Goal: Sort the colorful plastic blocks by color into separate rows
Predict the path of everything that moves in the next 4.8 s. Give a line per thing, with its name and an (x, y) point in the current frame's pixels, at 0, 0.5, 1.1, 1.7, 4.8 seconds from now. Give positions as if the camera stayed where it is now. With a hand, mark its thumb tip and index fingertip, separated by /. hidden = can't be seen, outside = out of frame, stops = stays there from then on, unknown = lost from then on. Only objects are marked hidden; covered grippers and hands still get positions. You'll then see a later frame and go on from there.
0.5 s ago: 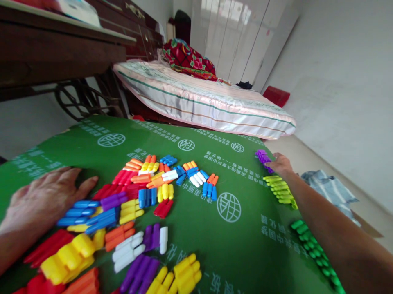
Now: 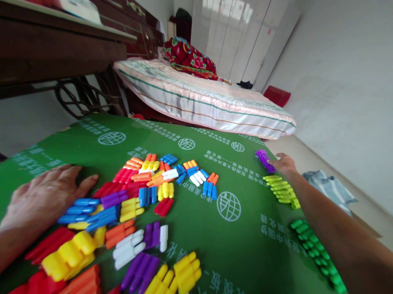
single purple block: (270, 169) (271, 172) (272, 181) (272, 181) hidden
purple three-prong block: (140, 273) (140, 273) (140, 273) (144, 280) (272, 168)
right hand: (268, 160)/(274, 156) (262, 165)/(262, 163) (198, 258)/(192, 248) outside/(144, 293) (273, 167)/(276, 163)

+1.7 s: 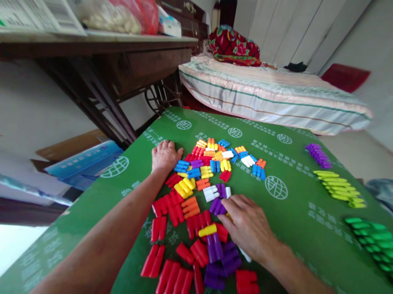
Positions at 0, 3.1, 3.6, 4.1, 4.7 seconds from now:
purple three-prong block: (218, 207) (322, 160) (324, 161) (325, 162) (292, 170)
right hand: (221, 215)/(220, 213) (324, 158)/(329, 154) (324, 159)/(329, 155) (325, 161)/(329, 157) (294, 172)/(293, 164)

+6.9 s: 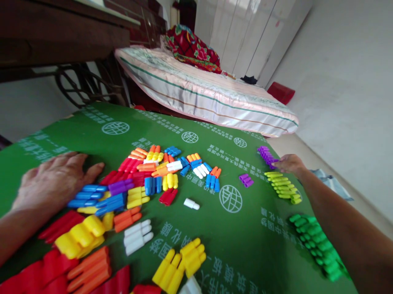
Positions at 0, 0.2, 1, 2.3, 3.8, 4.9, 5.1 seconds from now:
single white block: (192, 204) (192, 204) (192, 204) (192, 204) (192, 204) (191, 196) (192, 190)
purple three-prong block: outside outside outside outside outside (193, 229) (194, 226)
yellow three-prong block: (168, 270) (168, 270) (168, 270) (168, 270) (168, 270) (192, 213) (194, 210)
yellow stacked block: (193, 256) (193, 256) (193, 256) (193, 256) (193, 256) (213, 227) (216, 226)
single yellow block: outside outside outside outside outside (129, 293) (138, 284)
right hand: (272, 165)/(278, 164) (272, 165)/(278, 163) (277, 156)/(279, 161) (227, 248)/(227, 234) (230, 241)/(226, 238) (233, 236)/(227, 237) (233, 235)/(228, 237)

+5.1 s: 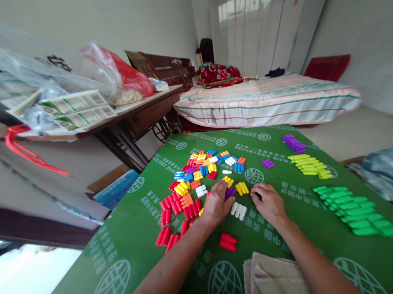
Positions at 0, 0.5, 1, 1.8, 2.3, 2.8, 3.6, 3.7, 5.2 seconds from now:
purple three-prong block: (268, 164) (268, 164) (268, 164) (268, 164) (268, 164) (268, 156) (268, 146) (268, 144) (271, 137)
purple three-prong block: (230, 193) (230, 193) (232, 192) (244, 196) hidden hidden hidden hidden (249, 192)
yellow stacked block: (242, 189) (245, 183) (245, 183) (245, 183) (245, 183) (245, 183) (245, 183) (245, 183) (245, 179)
white three-prong block: (238, 211) (238, 211) (243, 211) (253, 217) (254, 220) stops
left hand: (231, 197)/(229, 184) (231, 215)/(229, 198) (241, 206)/(234, 194) (253, 218)/(246, 199) (255, 205)/(250, 190) (251, 202)/(249, 189) (249, 204)/(250, 190) (249, 204)/(250, 190) (242, 201)/(238, 181)

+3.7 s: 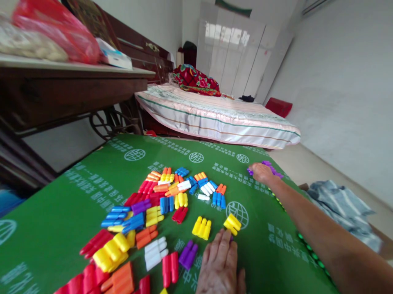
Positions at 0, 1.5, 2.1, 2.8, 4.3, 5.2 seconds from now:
purple three-prong block: (251, 171) (261, 168) (261, 168) (261, 168) (261, 168) hidden
purple three-prong block: hidden (229, 240) (225, 241) (239, 250) (254, 188) (260, 173)
left hand: (234, 267)/(236, 242) (228, 268)/(224, 231) (220, 269)/(216, 228) (228, 277)/(231, 232) (234, 268)/(241, 244) (235, 268)/(242, 247)
right hand: (256, 174)/(251, 173) (232, 226)/(235, 232) (236, 244)/(229, 238) (246, 246)/(242, 242) (250, 185)/(262, 196) (259, 175)/(260, 176)

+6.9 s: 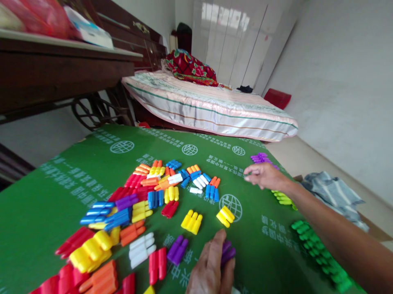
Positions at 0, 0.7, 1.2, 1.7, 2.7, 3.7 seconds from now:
purple three-prong block: (227, 252) (221, 241) (256, 158) (256, 158) (257, 159) (250, 165)
left hand: (225, 257)/(224, 232) (222, 254)/(209, 222) (218, 254)/(210, 224) (218, 255)/(214, 227) (219, 256)/(218, 231) (228, 272)/(231, 231)
right hand: (247, 178)/(245, 176) (226, 240)/(218, 232) (262, 159)/(258, 159) unknown

